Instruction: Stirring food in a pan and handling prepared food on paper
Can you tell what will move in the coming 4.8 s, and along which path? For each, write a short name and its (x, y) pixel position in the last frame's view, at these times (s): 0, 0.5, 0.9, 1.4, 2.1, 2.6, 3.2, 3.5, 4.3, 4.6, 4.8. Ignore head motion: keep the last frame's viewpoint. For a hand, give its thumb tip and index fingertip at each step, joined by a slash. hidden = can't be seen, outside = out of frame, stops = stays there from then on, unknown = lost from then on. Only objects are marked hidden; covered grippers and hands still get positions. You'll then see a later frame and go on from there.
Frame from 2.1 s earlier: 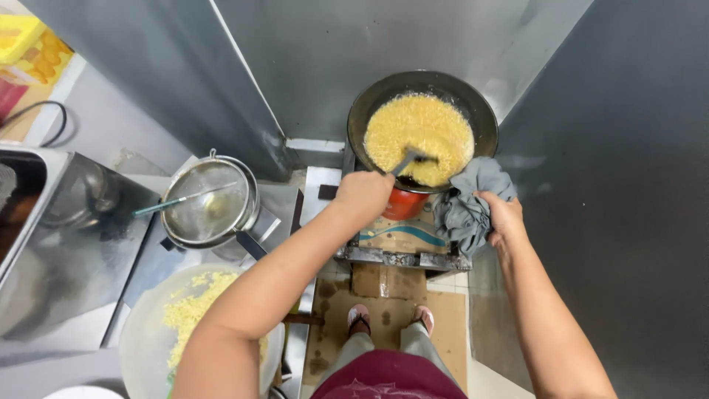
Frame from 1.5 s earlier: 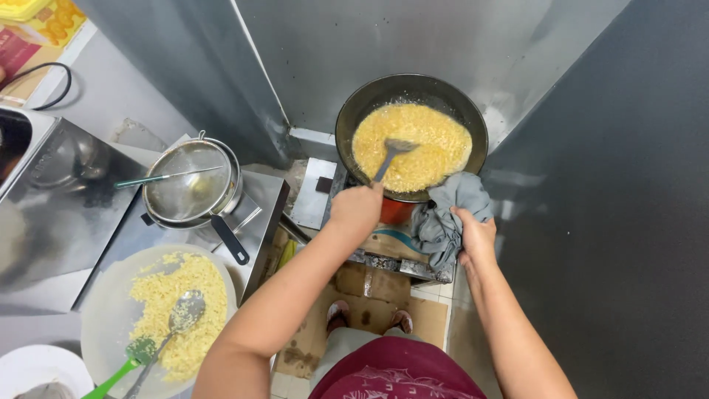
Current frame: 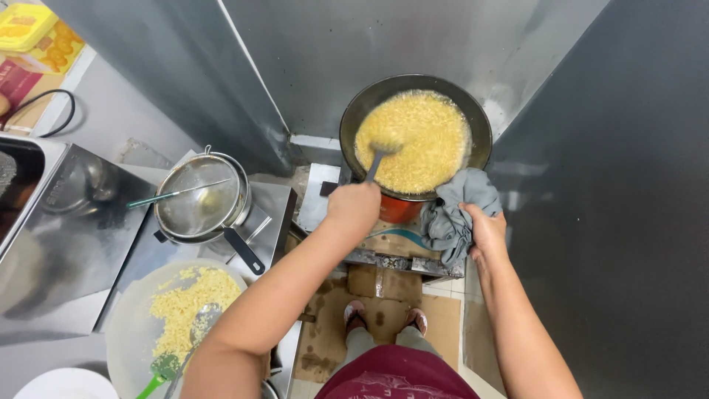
gray slotted spatula: (378, 158) (381, 156) (405, 148) (398, 151) (415, 169) (372, 183) (399, 119) (412, 147) (365, 183) (404, 162) (387, 158)
left hand: (369, 202)/(369, 206) (372, 199)/(373, 201) (388, 193)/(389, 187) (383, 194)/(383, 187) (397, 211)/(396, 201) (335, 197)/(331, 206) (379, 148)/(378, 156) (390, 183)/(388, 187) (333, 197)/(327, 202) (366, 193)/(376, 186) (366, 197)/(368, 190)

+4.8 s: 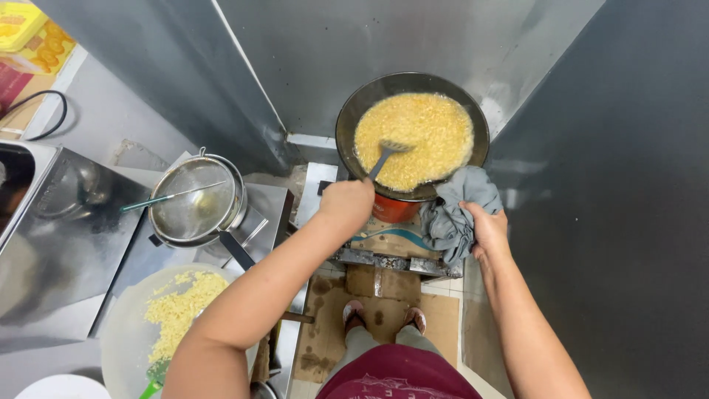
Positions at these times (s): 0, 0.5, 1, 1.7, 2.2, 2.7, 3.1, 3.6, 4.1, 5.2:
gray slotted spatula: (383, 157) (381, 156) (377, 157) (410, 172) (415, 166) (414, 162) (379, 165) (388, 155) (393, 135) (386, 177)
left hand: (362, 197)/(365, 190) (365, 202)/(364, 196) (370, 208)/(367, 200) (391, 214)/(390, 209) (393, 205)/(393, 200) (396, 208)/(397, 211) (345, 185)/(343, 192) (360, 182)/(359, 190) (362, 168)/(362, 169) (353, 201)/(352, 212)

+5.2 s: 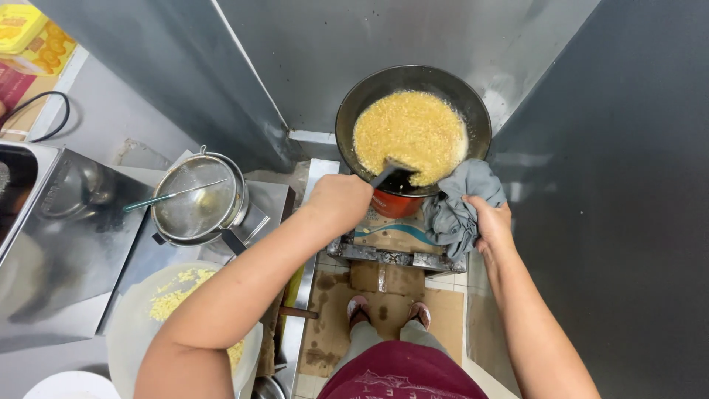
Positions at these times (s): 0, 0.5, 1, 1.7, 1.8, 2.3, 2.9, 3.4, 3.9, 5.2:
gray slotted spatula: (385, 173) (399, 131) (383, 154) (379, 185) (391, 180) (409, 132) (392, 166) (368, 171) (398, 173) (380, 154)
left hand: (352, 197)/(351, 208) (372, 168)/(374, 170) (353, 183)/(355, 191) (346, 203)/(339, 210) (359, 205)/(352, 214) (381, 167)/(382, 168) (358, 197)/(359, 205) (324, 185)/(322, 197) (364, 192)/(363, 201) (353, 175)/(353, 180)

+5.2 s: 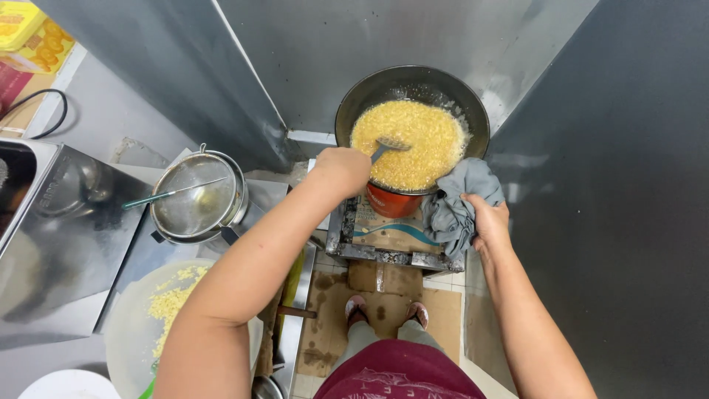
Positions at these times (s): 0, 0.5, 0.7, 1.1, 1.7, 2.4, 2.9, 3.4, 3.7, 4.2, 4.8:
gray slotted spatula: (380, 151) (357, 156) (369, 174) (379, 158) (397, 177) (393, 144) (397, 143) (392, 143) (413, 172) (416, 170) (400, 143)
left hand: (353, 171)/(353, 177) (320, 172)/(314, 181) (333, 191)/(329, 200) (355, 199)/(356, 198) (374, 219)/(374, 220) (376, 191)/(376, 187) (379, 187)/(380, 180) (377, 188)/(376, 183) (394, 215)/(393, 216) (395, 212)/(392, 213) (380, 180)/(378, 187)

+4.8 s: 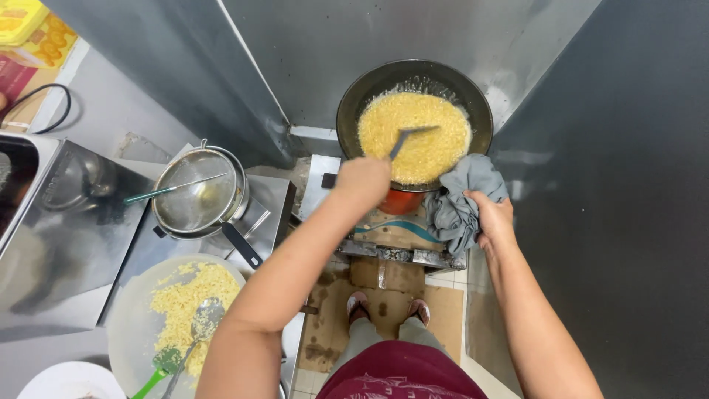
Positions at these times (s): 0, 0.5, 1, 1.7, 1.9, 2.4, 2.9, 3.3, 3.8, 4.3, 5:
gray slotted spatula: (401, 139) (380, 172) (402, 121) (389, 173) (363, 157) (399, 147) (400, 139) (413, 153) (413, 154) (410, 153) (384, 163)
left hand: (381, 176)/(378, 183) (346, 194)/(344, 202) (380, 157)/(383, 151) (352, 186)/(351, 194) (324, 176)/(325, 182) (368, 186)/(373, 185) (379, 183)/(382, 179) (389, 196)/(391, 193) (392, 197)/(394, 197) (391, 193)/(390, 195) (386, 204)/(387, 213)

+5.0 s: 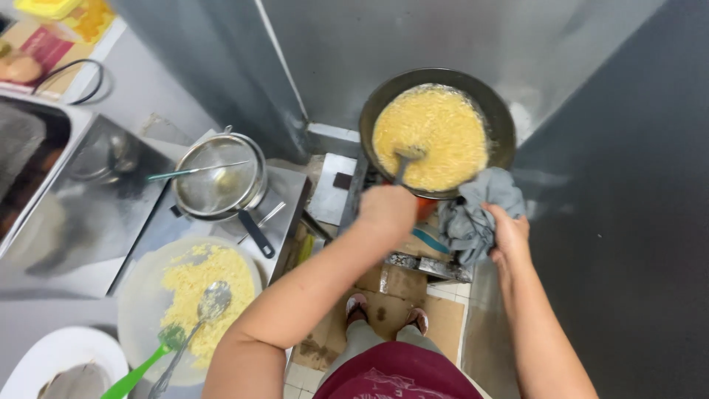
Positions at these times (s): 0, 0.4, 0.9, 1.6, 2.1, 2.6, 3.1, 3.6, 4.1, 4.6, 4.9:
gray slotted spatula: (403, 165) (422, 160) (411, 166) (391, 179) (421, 118) (423, 159) (378, 174) (417, 149) (420, 150) (418, 143) (432, 180)
left hand: (401, 206)/(401, 216) (440, 201)/(444, 201) (416, 210)/(416, 216) (351, 189)/(346, 200) (390, 147)/(392, 154) (388, 191)/(388, 194) (340, 190)/(336, 198) (382, 187)/(386, 183) (392, 193)/(397, 184) (393, 188)/(395, 192) (402, 215)/(403, 221)
right hand: (479, 195)/(508, 203) (494, 197)/(508, 191) (481, 192)/(511, 202) (479, 199)/(504, 199) stops

